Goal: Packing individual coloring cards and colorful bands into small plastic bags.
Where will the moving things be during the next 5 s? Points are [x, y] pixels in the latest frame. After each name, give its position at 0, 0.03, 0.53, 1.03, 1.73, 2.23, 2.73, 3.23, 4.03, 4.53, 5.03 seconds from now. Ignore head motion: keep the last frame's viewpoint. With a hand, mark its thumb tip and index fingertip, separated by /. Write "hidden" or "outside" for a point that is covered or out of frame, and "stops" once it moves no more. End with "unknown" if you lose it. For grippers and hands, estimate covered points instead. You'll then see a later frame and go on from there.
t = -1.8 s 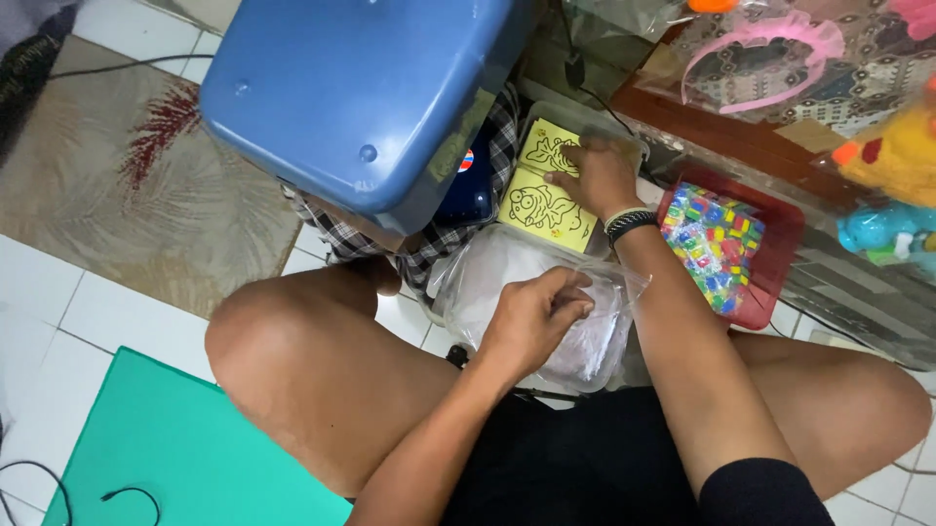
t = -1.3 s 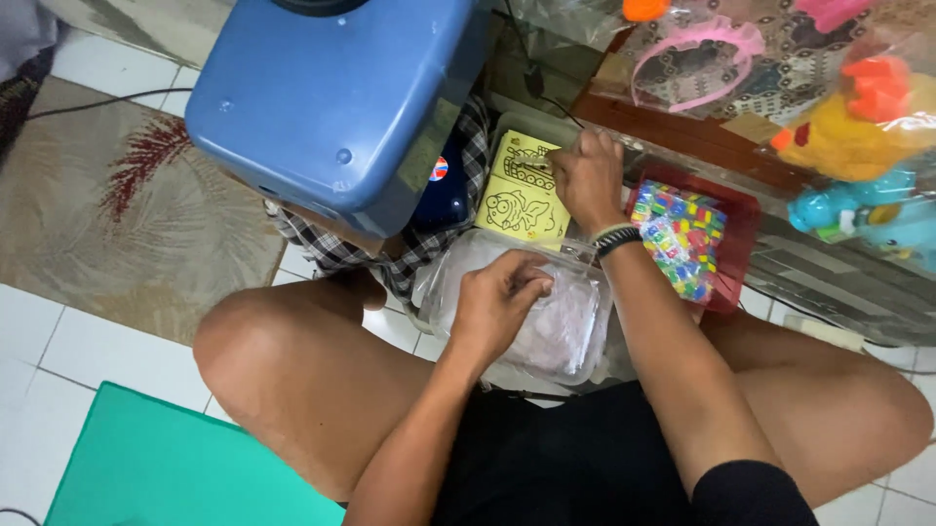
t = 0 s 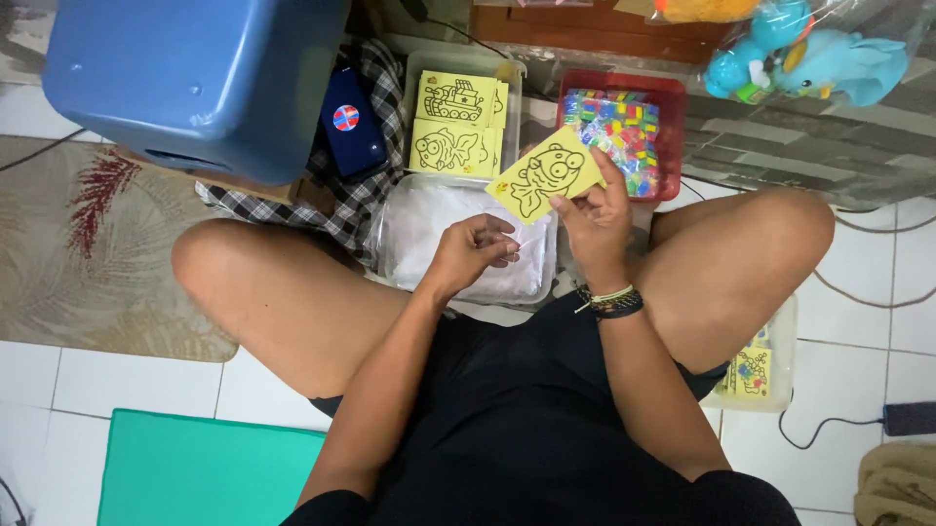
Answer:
yellow fish coloring card: [546, 174] [544, 174] [528, 201] [516, 224] [492, 259] [482, 233] [491, 235] [492, 235] [501, 241] stops
small clear plastic bag: [515, 251] [516, 251] [515, 254] [504, 250] [492, 254] [482, 226] [491, 226] [492, 226] [504, 232] stops
small packet of colorful bands: hidden hidden hidden hidden hidden hidden hidden [614, 166] [539, 189] [524, 200] [522, 217]
left hand: [513, 249]/[512, 230] [513, 248]/[512, 230] [509, 245]/[505, 232] [510, 245]/[502, 235] [502, 239]/[497, 219] [478, 234]/[473, 223] [484, 233]/[481, 224] [486, 234]/[484, 224] [493, 244]/[495, 231] [494, 244]/[496, 235] [498, 245]/[502, 235]
right hand: [552, 202]/[602, 151] [551, 201]/[599, 150] [549, 200]/[563, 160] [532, 212]/[536, 191] [518, 233]/[521, 222] [590, 177]/[612, 149] [610, 176]/[607, 175] [615, 168]/[615, 166] [541, 194]/[542, 184] [524, 192]/[523, 183] [531, 205]/[530, 197]

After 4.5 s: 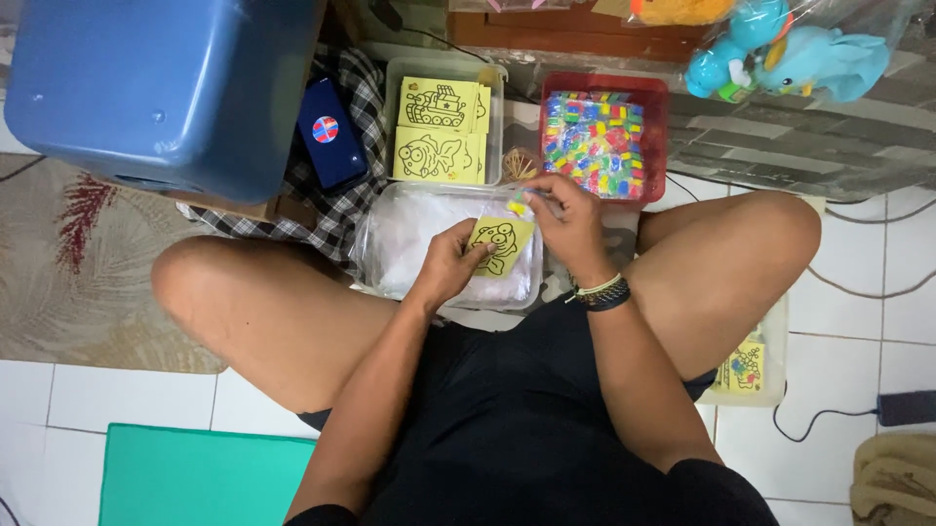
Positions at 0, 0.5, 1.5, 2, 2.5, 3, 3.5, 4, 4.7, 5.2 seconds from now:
yellow fish coloring card: [500, 245] [503, 246] [507, 240] [515, 235] [506, 238] [523, 230] [501, 233] [495, 237] [507, 225] [504, 221]
small clear plastic bag: [503, 237] [506, 238] [507, 234] [515, 230] [507, 234] [523, 225] [500, 228] [495, 235] [507, 225] [504, 221]
small packet of colorful bands: [524, 206] [521, 223] [517, 215] [515, 238] [505, 245] [514, 252] [498, 252] [492, 252] [506, 248] [512, 250]
left hand: [493, 250]/[495, 240] [497, 251]/[501, 240] [505, 241]/[506, 218] [503, 233]/[509, 214] [496, 219]/[506, 229] [504, 231]/[497, 220] [486, 222]/[493, 194] [482, 223]/[483, 207] [480, 214]/[475, 205] [476, 220]/[475, 214]
right hand: [524, 198]/[523, 189] [531, 211]/[529, 203] [534, 209]/[529, 205] [536, 205]/[527, 205] [523, 220]/[521, 219] [544, 194]/[544, 212] [519, 216]/[520, 194] [520, 221]/[523, 211] [521, 217]/[527, 216] [521, 213]/[525, 211]

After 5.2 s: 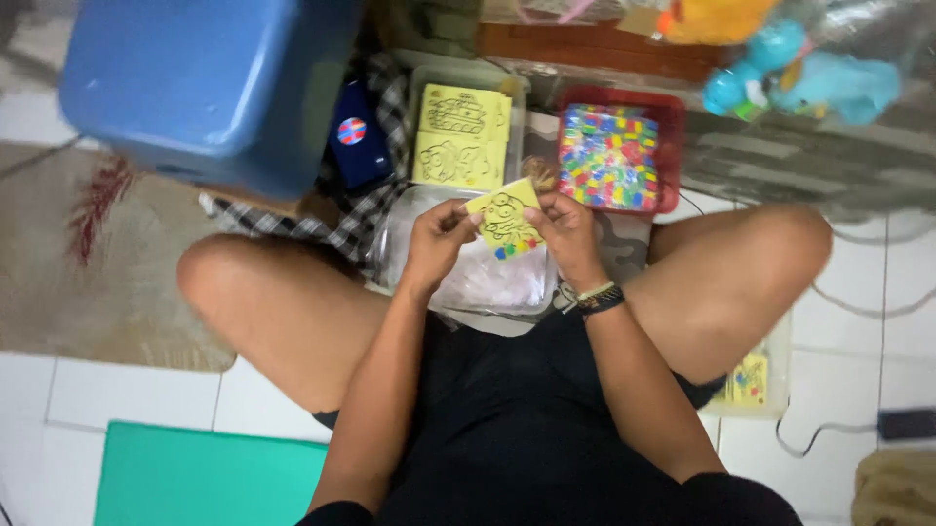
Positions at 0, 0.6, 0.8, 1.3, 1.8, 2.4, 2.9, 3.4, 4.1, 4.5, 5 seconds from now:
yellow fish coloring card: [507, 219] [712, 223] [826, 352] [747, 343] [747, 343] [747, 343] hidden hidden hidden hidden hidden
small clear plastic bag: [507, 219] [712, 223] [826, 352] [747, 343] [747, 343] [747, 343] hidden hidden hidden hidden hidden
small packet of colorful bands: [515, 248] [688, 266] [808, 370] [751, 361] [751, 361] hidden hidden hidden hidden hidden hidden
small clear plastic bag: hidden hidden hidden hidden hidden hidden [513, 209] [507, 212] [488, 228] [486, 244] [489, 256]
left hand: [478, 217]/[476, 212] [479, 242]/[474, 229] [490, 259]/[493, 234] [482, 264]/[486, 242] [460, 245]/[468, 239] [475, 234]/[474, 213] [478, 225]/[425, 170] [470, 243]/[464, 218] [471, 228]/[479, 225] [479, 238]/[481, 231] [477, 240]/[478, 233]
right hand: [522, 211]/[526, 208] [869, 280]/[889, 270] outside [674, 387]/[682, 384] [669, 360]/[677, 352] [554, 225]/[561, 202] [503, 209]/[493, 206] [533, 199]/[530, 201] [494, 217]/[511, 205] [487, 229]/[493, 200] [495, 237]/[502, 226]

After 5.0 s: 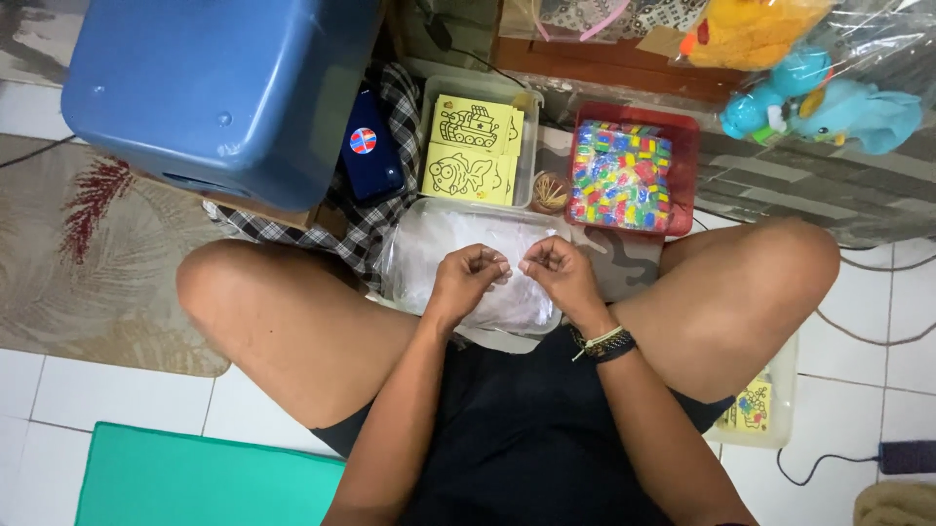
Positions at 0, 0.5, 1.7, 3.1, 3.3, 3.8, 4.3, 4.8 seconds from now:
yellow tank coloring card: [471, 126] [471, 126] [471, 126] [544, 206] [544, 185] [488, 185] [568, 173] [521, 209]
small clear plastic bag: [515, 285] [516, 276] [487, 243] [490, 270] [493, 275] [442, 244] [484, 259] [496, 273]
left hand: [504, 270]/[505, 263] [502, 262]/[505, 251] [472, 241]/[477, 232] [481, 252]/[481, 242] [482, 258]/[481, 247] [412, 211]/[406, 203] [479, 239]/[474, 228] [488, 258]/[490, 250]
right hand: [521, 267]/[527, 256] [524, 162]/[520, 155] [475, 132]/[482, 121] [582, 200]/[592, 199] [587, 188]/[594, 184] [534, 186]/[537, 178] [600, 181]/[614, 181] [562, 201]/[568, 194]

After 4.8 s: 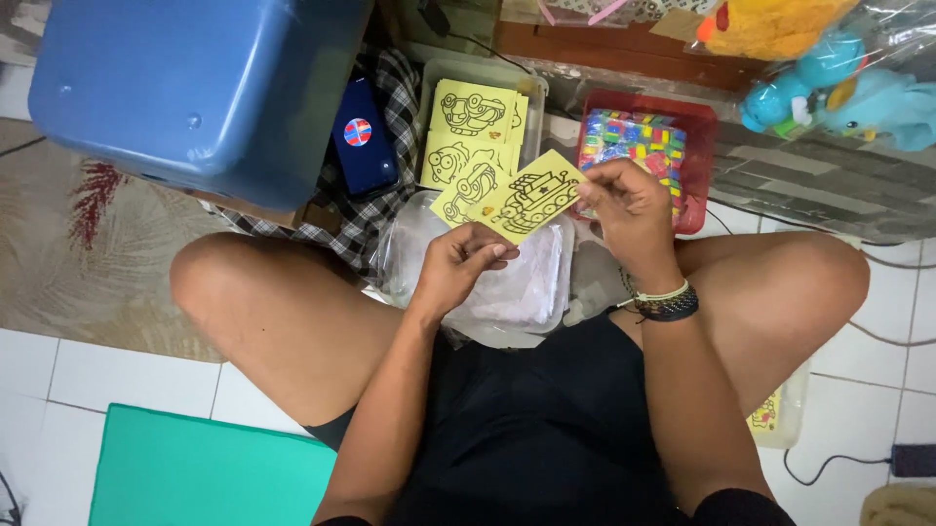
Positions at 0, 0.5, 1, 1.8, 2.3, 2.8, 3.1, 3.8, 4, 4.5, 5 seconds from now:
yellow tank coloring card: [532, 196] [502, 243] [491, 275] [481, 239] stops
small clear plastic bag: [507, 263] [499, 268] [491, 270] [480, 229] stops
wooden toothpick: hidden hidden hidden hidden hidden hidden [569, 175] [545, 177] hidden hidden hidden
left hand: [499, 248]/[502, 239] [496, 254]/[493, 245] [497, 249]/[493, 234] [479, 241]/[473, 235] stops
right hand: [579, 186]/[585, 179] [534, 217]/[528, 209] [517, 244]/[512, 238] [545, 224]/[551, 211] [553, 200]/[555, 201] [557, 192]/[555, 192] [585, 174]/[587, 171] [555, 170]/[557, 168] [548, 177]/[547, 170] [546, 173]/[546, 170] [551, 178]/[553, 175]

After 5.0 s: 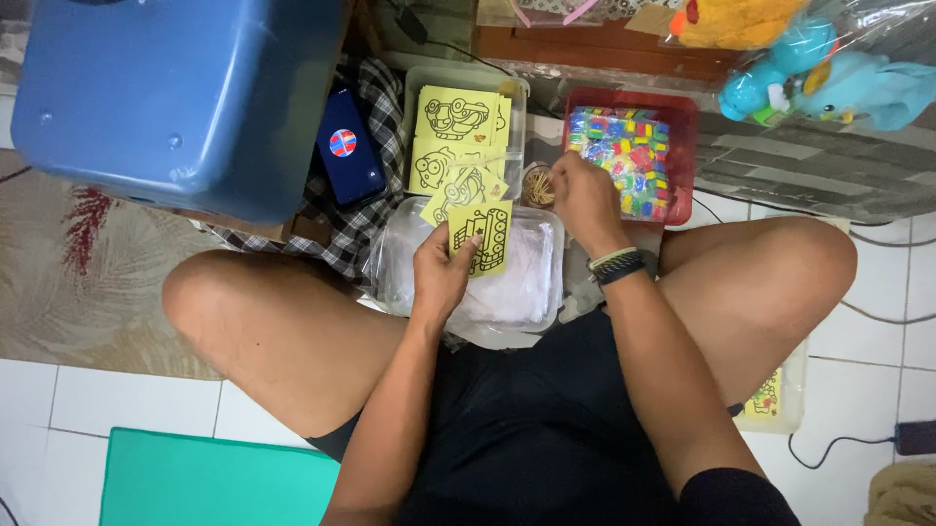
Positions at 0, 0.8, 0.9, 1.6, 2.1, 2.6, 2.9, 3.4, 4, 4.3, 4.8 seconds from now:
yellow tank coloring card: [478, 238] [514, 256] [514, 254] [501, 243] [516, 249] [514, 244] [500, 249] [500, 251] [500, 256] [505, 254] [497, 240]
small clear plastic bag: [478, 228] [518, 246] [517, 244] [501, 229] [516, 240] [515, 232] [501, 235] [500, 239] [500, 249] [505, 252] [497, 240]
left hand: [476, 241]/[475, 232] [510, 260]/[509, 253] [509, 258]/[508, 253] [501, 245]/[498, 241] [504, 246]/[492, 221] [495, 242]/[474, 225] [490, 234]/[487, 206] [488, 236]/[487, 210] [480, 233]/[481, 228] [488, 237]/[482, 229] [471, 232]/[466, 230]
right hand: [554, 176]/[556, 173] [568, 178]/[583, 181] [552, 188]/[566, 188] [533, 201]/[566, 151] [529, 218]/[531, 224] [532, 206]/[535, 214] [530, 217]/[538, 175] [529, 223]/[521, 207] [527, 230]/[526, 225] [529, 223]/[529, 221] [520, 225]/[521, 215]

